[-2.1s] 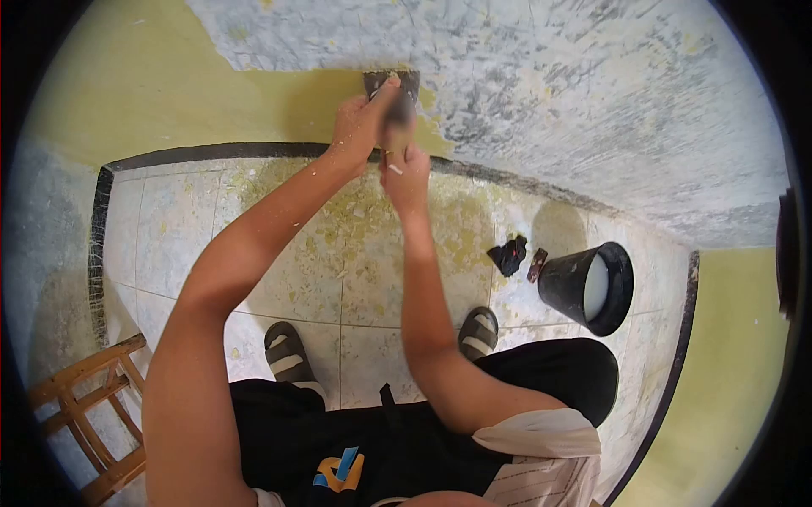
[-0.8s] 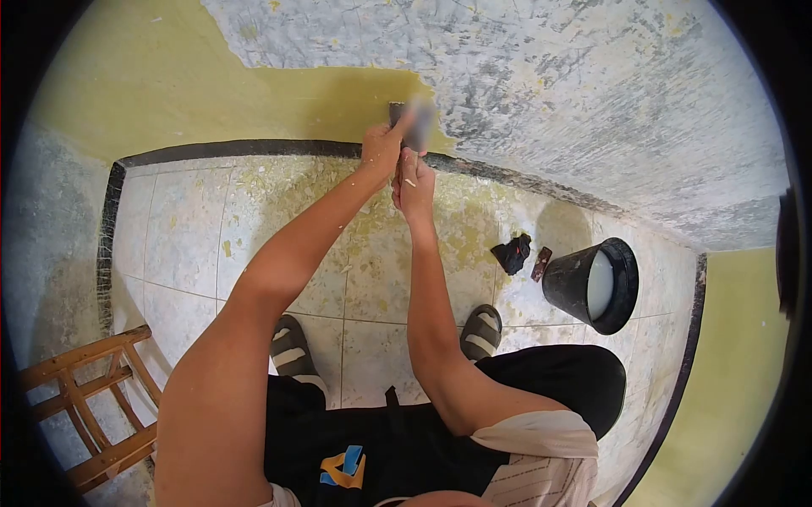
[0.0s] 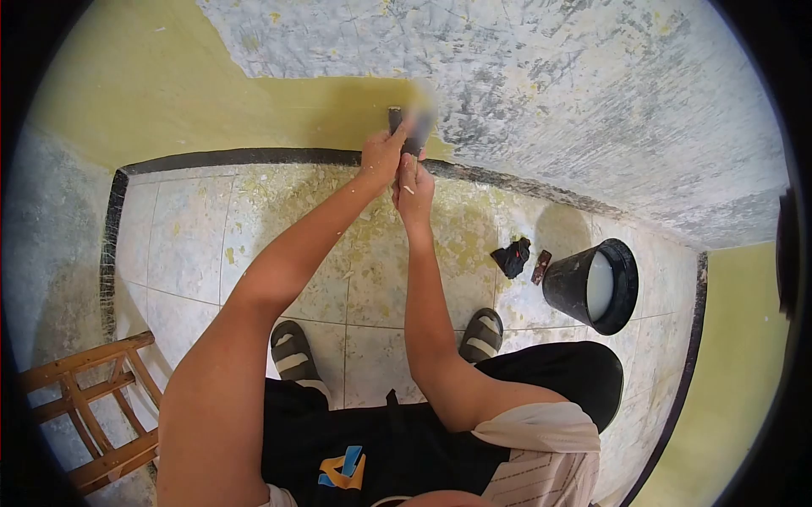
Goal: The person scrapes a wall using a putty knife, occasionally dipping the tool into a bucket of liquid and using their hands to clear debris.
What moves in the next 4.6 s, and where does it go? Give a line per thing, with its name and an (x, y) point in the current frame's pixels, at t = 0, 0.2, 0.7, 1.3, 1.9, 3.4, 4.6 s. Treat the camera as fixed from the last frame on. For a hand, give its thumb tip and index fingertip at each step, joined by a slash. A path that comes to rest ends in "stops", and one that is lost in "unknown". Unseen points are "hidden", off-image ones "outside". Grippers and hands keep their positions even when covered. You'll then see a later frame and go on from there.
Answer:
right hand: (406, 157)/(395, 175) (409, 162)/(397, 179) (409, 152)/(399, 171) (408, 158)/(397, 178) (409, 155)/(402, 177) (416, 154)/(408, 164) (402, 159)/(385, 179)

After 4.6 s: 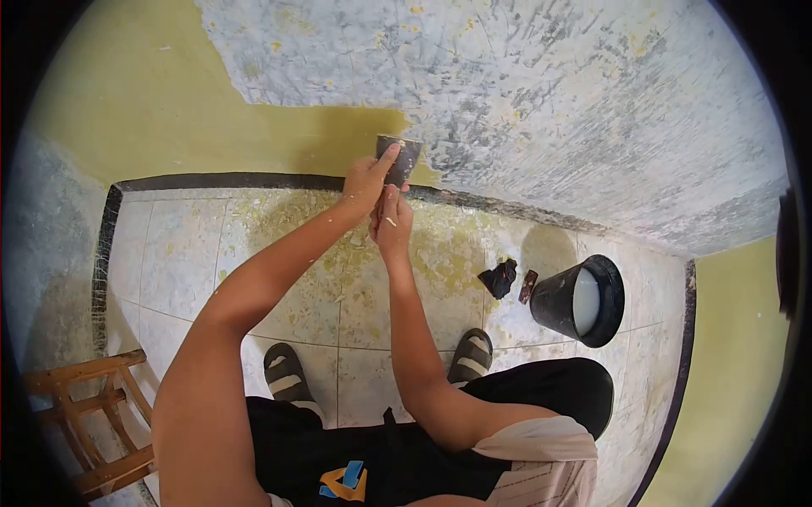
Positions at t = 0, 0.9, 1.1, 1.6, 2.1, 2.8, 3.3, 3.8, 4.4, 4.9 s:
wide metal putty knife: (395, 174) (424, 111) (413, 126) (415, 170) (422, 159) (426, 171) (428, 165) (437, 126) (404, 177) (408, 180)
left hand: (395, 146)/(402, 172) (413, 77)/(427, 115) (407, 96)/(416, 125) (407, 145)/(418, 165) (412, 128)/(423, 153) (415, 139)/(425, 168) (419, 135)/(425, 164) (428, 88)/(435, 127) (398, 149)/(410, 162) (399, 150)/(410, 168)
right hand: (392, 186)/(376, 206) (425, 122)/(413, 148) (410, 141)/(396, 171) (415, 180)/(399, 202) (422, 169)/(409, 193) (421, 181)/(409, 205) (429, 174)/(416, 200) (436, 135)/(418, 165) (406, 188)/(391, 207) (406, 189)/(395, 208)

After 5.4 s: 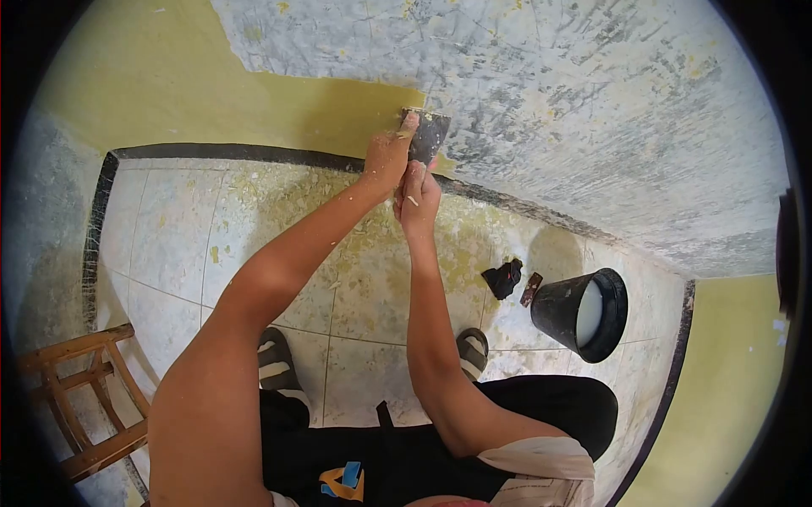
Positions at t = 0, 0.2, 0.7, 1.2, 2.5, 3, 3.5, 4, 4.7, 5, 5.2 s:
wide metal putty knife: (421, 151) (425, 136) (406, 155) (407, 164) (382, 156) (377, 164) (380, 169) (388, 168) (388, 155) (396, 150) (404, 144)
left hand: (416, 115)/(422, 133) (418, 94)/(420, 123) (405, 119)/(417, 148) (403, 137)/(411, 156) (382, 123)/(394, 155) (374, 166)/(368, 165) (378, 157)/(366, 159) (392, 152)/(373, 157) (394, 136)/(391, 160) (399, 127)/(409, 152) (400, 119)/(409, 136)
right hand: (419, 161)/(403, 181) (424, 147)/(408, 163) (401, 169)/(381, 190) (404, 176)/(387, 195) (382, 171)/(360, 188) (378, 176)/(352, 188) (379, 176)/(358, 191) (386, 174)/(366, 190) (383, 169)/(367, 184) (394, 166)/(380, 180) (399, 158)/(386, 167)

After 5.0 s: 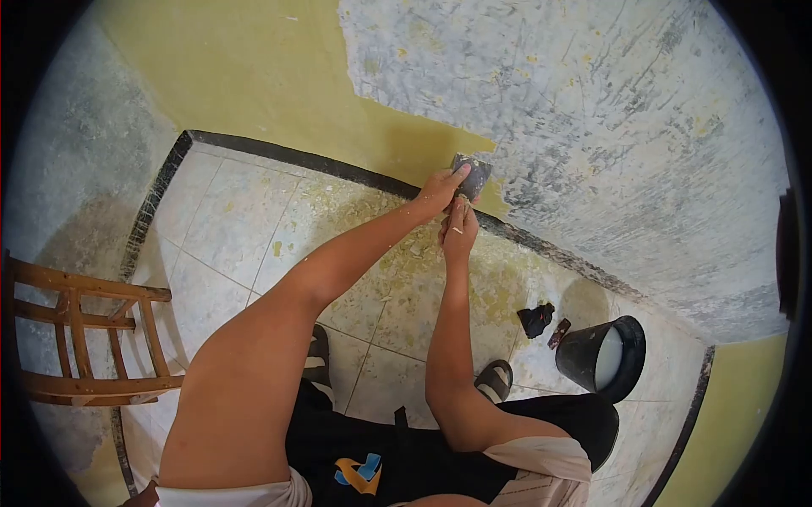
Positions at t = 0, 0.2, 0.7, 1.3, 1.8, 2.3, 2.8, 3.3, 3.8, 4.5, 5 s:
wide metal putty knife: (466, 186) (472, 182) (470, 180) (469, 182) (473, 163) (467, 182) (474, 184) (482, 173) (482, 184) (489, 183) (488, 181)
left hand: (471, 168)/(476, 190) (473, 161)/(477, 177) (471, 157)/(475, 177) (474, 161)/(473, 178) (474, 135)/(477, 152) (476, 159)/(475, 177) (483, 159)/(482, 174) (481, 144)/(486, 157) (494, 162)/(490, 179) stops
right hand: (463, 199)/(449, 210) (467, 194)/(455, 199) (469, 189)/(455, 202) (466, 191)/(453, 206) (471, 175)/(460, 189) (468, 196)/(450, 210) (473, 196)/(455, 212) (480, 187)/(476, 197) (478, 200)/(461, 208) (485, 200)/(464, 205) (485, 197)/(465, 208)

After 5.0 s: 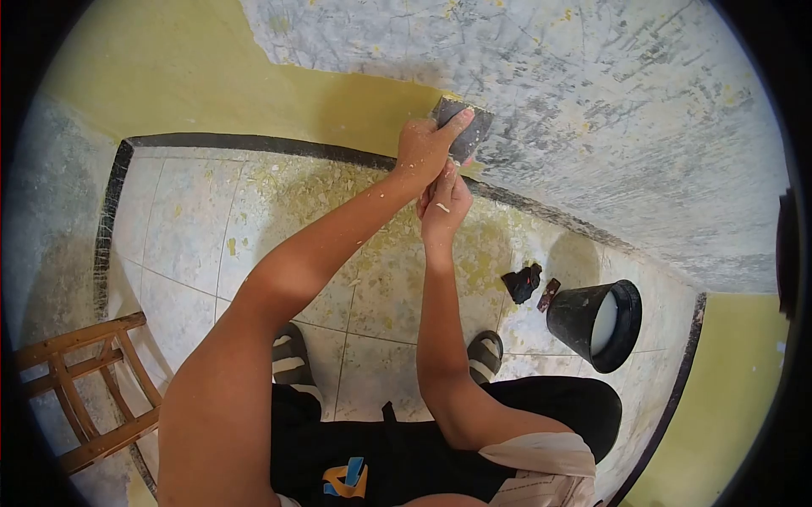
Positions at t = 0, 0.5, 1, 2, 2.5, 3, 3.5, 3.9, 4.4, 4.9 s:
wide metal putty knife: (454, 143) (480, 109) (447, 158) (428, 167) (433, 132) (442, 155) (444, 152) (450, 148) (434, 151) (435, 154)
left hand: (468, 119)/(462, 138) (509, 70)/(495, 104) (449, 136)/(450, 163) (427, 135)/(438, 154) (424, 98)/(443, 124) (444, 126)/(446, 155) (445, 120)/(450, 148) (444, 112)/(455, 134) (437, 119)/(444, 144) (433, 119)/(443, 145)
right hand: (451, 165)/(428, 180) (476, 131)/(444, 148) (443, 177)/(421, 192) (423, 178)/(408, 191) (430, 152)/(426, 151) (435, 170)/(416, 181) (436, 168)/(418, 184) (446, 159)/(430, 177) (425, 167)/(406, 182) (427, 170)/(411, 185)

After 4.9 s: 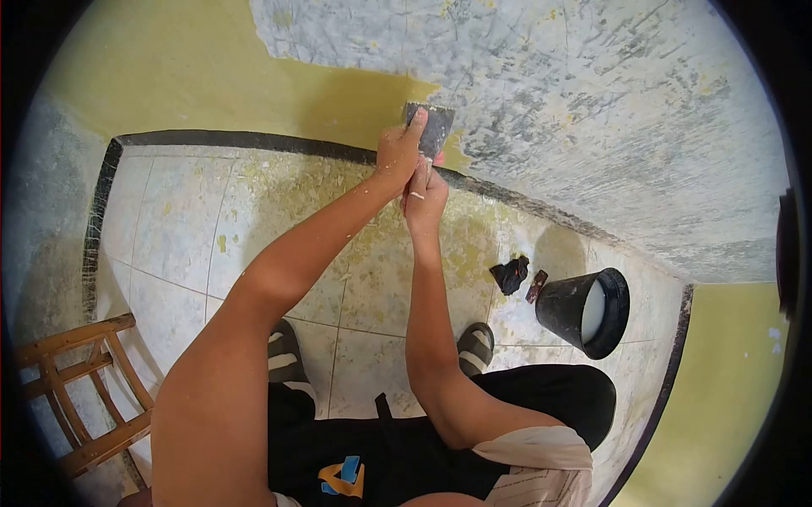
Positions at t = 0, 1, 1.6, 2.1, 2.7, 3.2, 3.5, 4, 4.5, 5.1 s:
wide metal putty knife: (426, 146) (435, 138) (409, 134) (410, 147) (401, 134) (391, 133) (393, 102) (404, 136) (409, 138) (406, 96)
left hand: (425, 113)/(434, 138) (422, 104)/(442, 127) (408, 98)/(419, 127) (408, 117)/(421, 141) (401, 98)/(413, 126) (393, 102)/(402, 129) (388, 64)/(402, 98) (411, 108)/(415, 132) (414, 105)/(415, 132) (402, 61)/(418, 88)
right hand: (418, 161)/(402, 177) (433, 153)/(431, 170) (401, 150)/(385, 164) (401, 159)/(388, 175) (394, 146)/(377, 161) (388, 148)/(375, 168) (388, 121)/(380, 128) (396, 152)/(381, 170) (400, 153)/(388, 163) (403, 117)/(405, 124)

